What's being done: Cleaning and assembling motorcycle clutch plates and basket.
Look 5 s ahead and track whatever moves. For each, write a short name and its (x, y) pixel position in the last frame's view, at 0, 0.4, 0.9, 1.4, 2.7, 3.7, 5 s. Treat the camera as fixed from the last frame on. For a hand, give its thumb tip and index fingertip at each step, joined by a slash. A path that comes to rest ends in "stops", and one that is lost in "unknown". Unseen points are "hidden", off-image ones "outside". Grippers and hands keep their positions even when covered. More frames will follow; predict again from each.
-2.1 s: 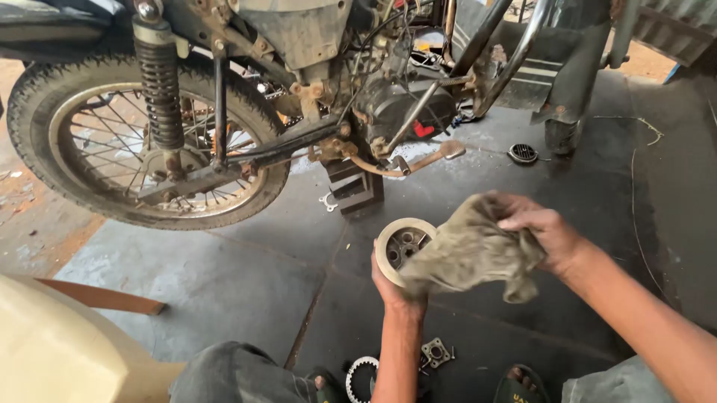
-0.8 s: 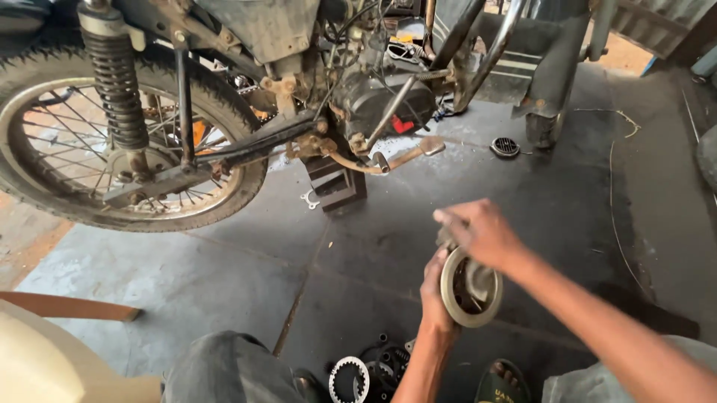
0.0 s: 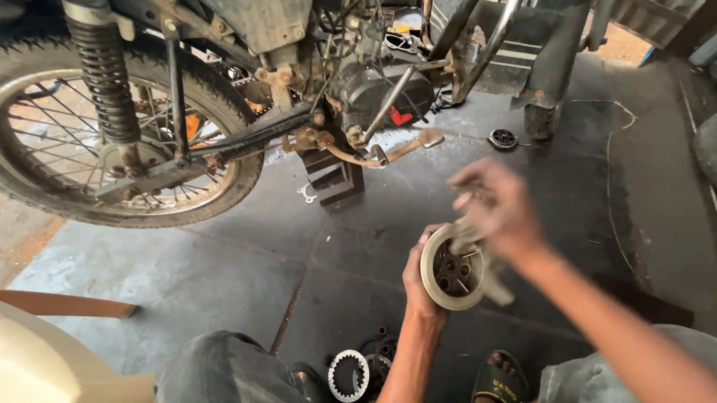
round ribbed metal clutch hub: (454, 266) (473, 256) (418, 257) (417, 264) (385, 259) (411, 266) (402, 254)
dirty grey-green rag: (476, 241) (454, 211) (446, 250) (426, 249) (410, 277) (441, 277) (375, 262)
left hand: (422, 237)/(449, 228) (426, 249)/(442, 229) (410, 254)/(419, 255) (382, 246)/(405, 229) (369, 261)/(377, 232) (394, 260)/(402, 232) (363, 245)/(384, 221)
right hand: (461, 196)/(458, 186) (410, 259)/(387, 243) (403, 301)/(377, 281) (419, 252)/(402, 230) (390, 262)/(384, 244) (417, 260)/(411, 250) (429, 261)/(415, 250)

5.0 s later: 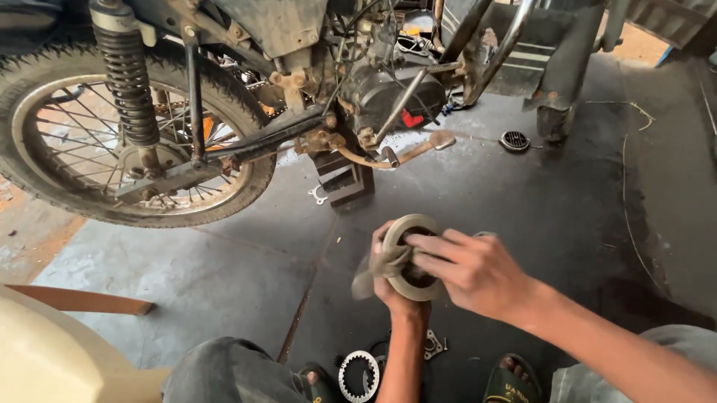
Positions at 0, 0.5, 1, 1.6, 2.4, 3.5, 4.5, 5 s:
round ribbed metal clutch hub: (414, 257) (419, 261) (414, 252) (422, 260) (430, 267) (431, 247) (361, 236) (388, 235)
dirty grey-green rag: (388, 265) (433, 259) (425, 255) (460, 316) (468, 335) (467, 267) (388, 272) (472, 265)
left hand: (376, 248)/(396, 225) (405, 247)/(413, 225) (377, 243)/(400, 228) (398, 248)/(412, 226) (419, 249)/(428, 235) (407, 242)/(411, 231) (328, 254)/(363, 224) (337, 258)/(366, 218)
right hand: (442, 264)/(428, 253) (440, 270)/(436, 256) (458, 269)/(435, 244) (450, 273)/(443, 270) (447, 307)/(439, 295) (453, 239)/(447, 230) (386, 242)/(381, 242) (466, 240)/(454, 232)

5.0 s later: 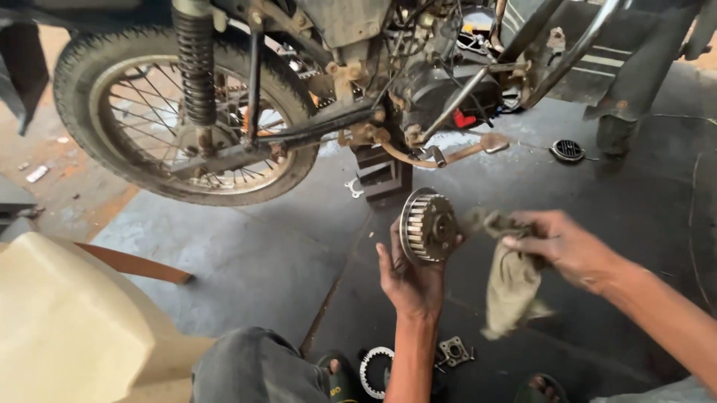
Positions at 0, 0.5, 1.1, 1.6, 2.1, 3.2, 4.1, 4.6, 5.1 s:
round ribbed metal clutch hub: (428, 227) (475, 248) (476, 272) (462, 267) (463, 264) (476, 257) (474, 254) (484, 265) (490, 259)
dirty grey-green rag: (510, 269) (518, 205) (476, 233) (456, 224) (457, 224) (453, 233) (462, 220) (473, 232) (474, 221)
left hand: (375, 244)/(406, 209) (436, 250)/(469, 220) (455, 259)/(469, 225) (438, 252)/(453, 229) (431, 243)/(454, 225) (428, 248)/(459, 218) (452, 268)/(471, 248) (440, 262)/(487, 258) (450, 255)/(489, 240)
right hand: (507, 243)/(494, 234) (526, 214)/(529, 165) (475, 254)/(475, 226) (467, 249)/(461, 230) (464, 271)/(455, 251) (466, 263)/(471, 244) (474, 224)/(466, 216) (476, 224)/(480, 222) (481, 217)/(485, 219)

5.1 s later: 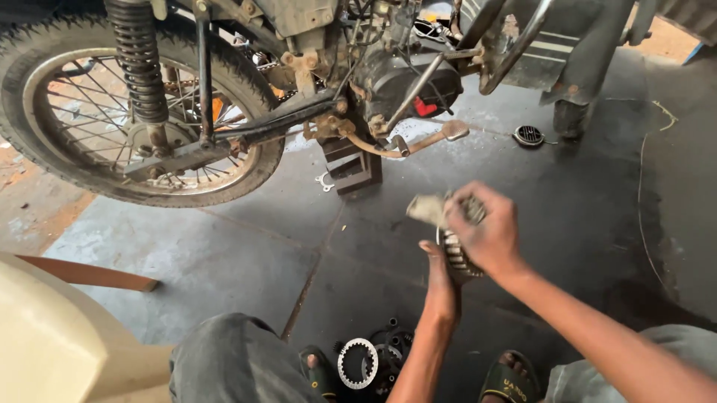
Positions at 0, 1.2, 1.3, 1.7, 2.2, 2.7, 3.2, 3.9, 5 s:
round ribbed metal clutch hub: (462, 246) (446, 254) (451, 256) (459, 246) (446, 252) (447, 256) (424, 243) (430, 243) (436, 249)
dirty grey-green rag: (443, 209) (430, 229) (437, 220) (444, 207) (425, 226) (417, 239) (400, 254) (483, 212) (474, 256)
left hand: (422, 244)/(460, 228) (400, 241)/(442, 212) (405, 240)/(446, 218) (420, 232)/(460, 217) (400, 239)/(437, 210) (405, 244)/(437, 219) (358, 241)/(409, 223) (370, 231)/(418, 203) (406, 242)/(430, 197)
right hand: (449, 204)/(454, 206) (435, 234)/(434, 228) (441, 223)/(440, 216) (446, 213)/(443, 204) (432, 234)/(430, 226) (434, 254)/(425, 238) (438, 280)/(420, 270) (500, 208)/(491, 197) (456, 262)/(452, 258)

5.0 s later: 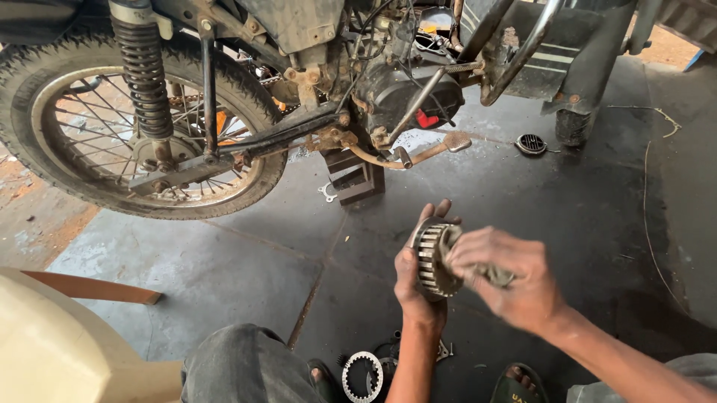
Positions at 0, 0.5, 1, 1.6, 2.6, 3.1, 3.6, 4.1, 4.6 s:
round ribbed metal clutch hub: (438, 257) (440, 259) (447, 260) (438, 267) (444, 263) (471, 267) (477, 280) (471, 270) (481, 273)
dirty grey-green rag: (476, 264) (482, 256) (482, 250) (459, 270) (470, 271) (489, 272) (486, 255) (484, 240) (493, 300)
left hand: (408, 251)/(431, 206) (418, 253)/(432, 208) (438, 250)/(435, 212) (416, 236)/(438, 214) (440, 250)/(430, 213) (486, 275)/(458, 220) (494, 294)/(469, 230) (451, 239)/(444, 206) (479, 282)/(474, 223)
right hand: (458, 271)/(455, 267) (483, 259)/(468, 236) (468, 249)/(467, 237) (468, 284)/(454, 244) (461, 275)/(459, 236) (488, 255)/(477, 249) (491, 246)/(476, 257) (487, 244)/(478, 249) (495, 239)/(490, 235)

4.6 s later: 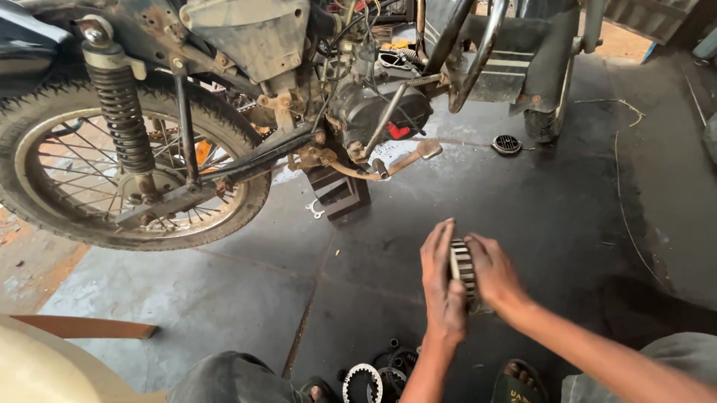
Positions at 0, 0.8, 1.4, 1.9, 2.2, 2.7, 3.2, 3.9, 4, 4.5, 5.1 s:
round ribbed metal clutch hub: (463, 273) (453, 257) (442, 267) (437, 265) (439, 267) (416, 263) (418, 265) (434, 278) (425, 282) (420, 260) (423, 270)
dirty grey-green rag: (479, 298) (468, 243) (461, 243) (456, 261) (466, 297) (493, 195) (431, 242) (416, 258) (408, 270) (459, 219) (428, 256)
left hand: (455, 282)/(449, 225) (416, 253)/(446, 224) (425, 288)/(424, 223) (408, 266)/(419, 226) (452, 302)/(414, 223) (367, 266)/(407, 230) (367, 268)/(408, 231) (412, 281)/(429, 264) (384, 272)/(416, 242) (368, 262)/(405, 235) (383, 258)/(418, 242)
right hand: (475, 238)/(471, 235) (470, 221)/(468, 223) (459, 242)/(457, 241) (453, 243)/(452, 241) (453, 245)/(447, 258) (504, 158)/(502, 179) (430, 249)/(405, 218) (410, 257)/(413, 257) (406, 274)/(394, 258) (452, 224)/(450, 209) (425, 294)/(412, 246)

